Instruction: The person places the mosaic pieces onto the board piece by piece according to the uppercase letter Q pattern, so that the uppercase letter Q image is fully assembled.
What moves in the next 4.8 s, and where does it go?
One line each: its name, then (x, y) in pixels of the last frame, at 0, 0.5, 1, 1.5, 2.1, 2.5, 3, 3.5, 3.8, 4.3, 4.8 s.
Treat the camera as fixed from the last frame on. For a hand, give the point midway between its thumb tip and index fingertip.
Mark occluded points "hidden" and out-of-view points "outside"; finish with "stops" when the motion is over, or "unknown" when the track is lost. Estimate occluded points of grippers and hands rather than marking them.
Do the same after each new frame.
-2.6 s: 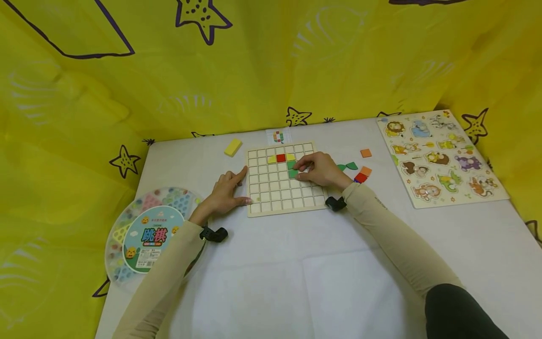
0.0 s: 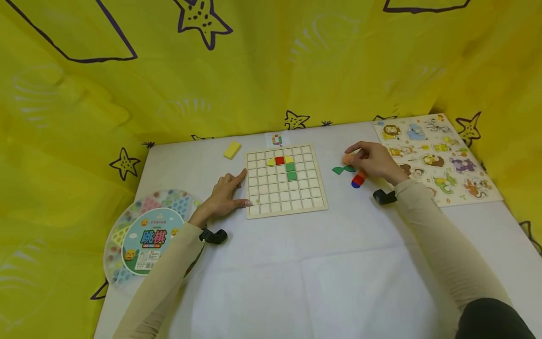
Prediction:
orange square tile: (348, 159) (329, 161) (307, 160) (286, 163) (274, 168) stops
right hand: (352, 157) (332, 158) (312, 159) (292, 163) (279, 168) (277, 170) (277, 169) (276, 169) (286, 165) (337, 163) (366, 170)

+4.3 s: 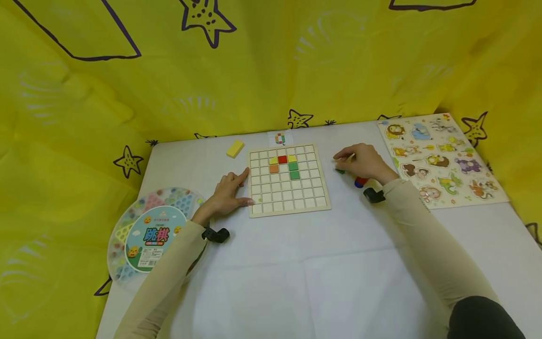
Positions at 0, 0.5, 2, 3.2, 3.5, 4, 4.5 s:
orange square tile: (366, 173) (366, 172) (302, 166) (276, 176) stops
right hand: (340, 162) (370, 170) (306, 166) (281, 177) (279, 178) (279, 177) (285, 173)

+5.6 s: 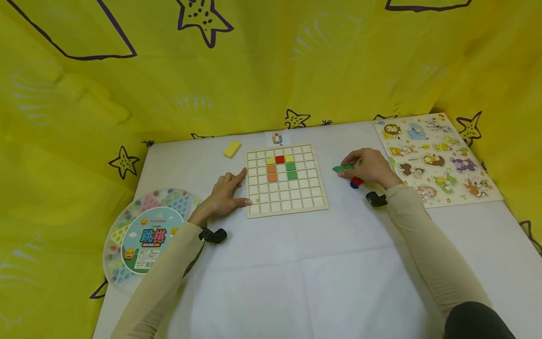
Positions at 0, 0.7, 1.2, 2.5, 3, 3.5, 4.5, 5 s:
green quarter-circle tile: (338, 169) (336, 170) (333, 168) (329, 169) (324, 164) (311, 162) (279, 178) (275, 185)
right hand: (345, 170) (339, 170) (337, 170) (336, 171) (331, 163) (317, 163) (285, 181) (281, 186)

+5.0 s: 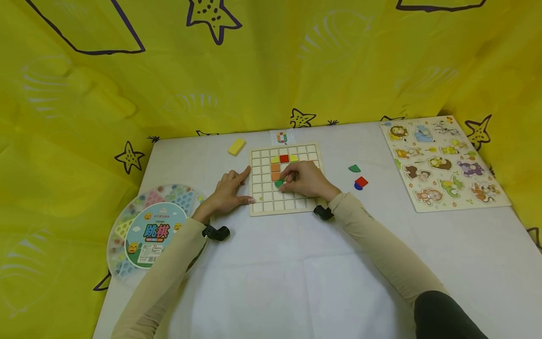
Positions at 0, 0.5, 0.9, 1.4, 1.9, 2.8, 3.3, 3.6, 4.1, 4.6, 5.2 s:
red square tile: (362, 182) (362, 182) (362, 182) (362, 182) (362, 182) (363, 181) (362, 182) (363, 182) (363, 177) (344, 176) (314, 175)
right hand: (285, 185) (284, 188) (283, 187) (282, 187) (308, 177) (368, 182) (367, 183) (370, 184) (365, 177) (350, 177) (321, 176)

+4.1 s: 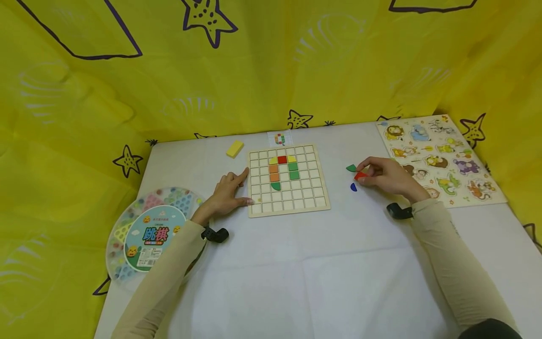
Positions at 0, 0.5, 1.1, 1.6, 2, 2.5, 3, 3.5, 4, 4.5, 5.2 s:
red square tile: (360, 176) (341, 176) (312, 175) (299, 177) (291, 180) (287, 184) stops
right hand: (363, 177) (347, 177) (319, 177) (304, 179) (297, 182) (292, 185) (291, 186) (291, 186) (316, 175) (354, 167) (355, 170)

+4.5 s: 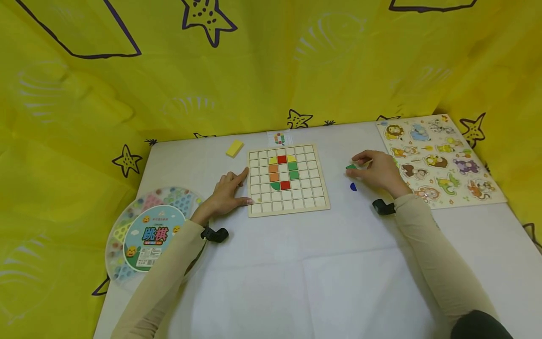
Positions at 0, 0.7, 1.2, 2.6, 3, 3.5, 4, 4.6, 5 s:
green quarter-circle tile: (351, 168) (351, 169) (350, 163) (301, 181) (297, 182) stops
right hand: (354, 166) (355, 170) (355, 164) (307, 181) (302, 182) (301, 183) (301, 183) (321, 176) (350, 177)

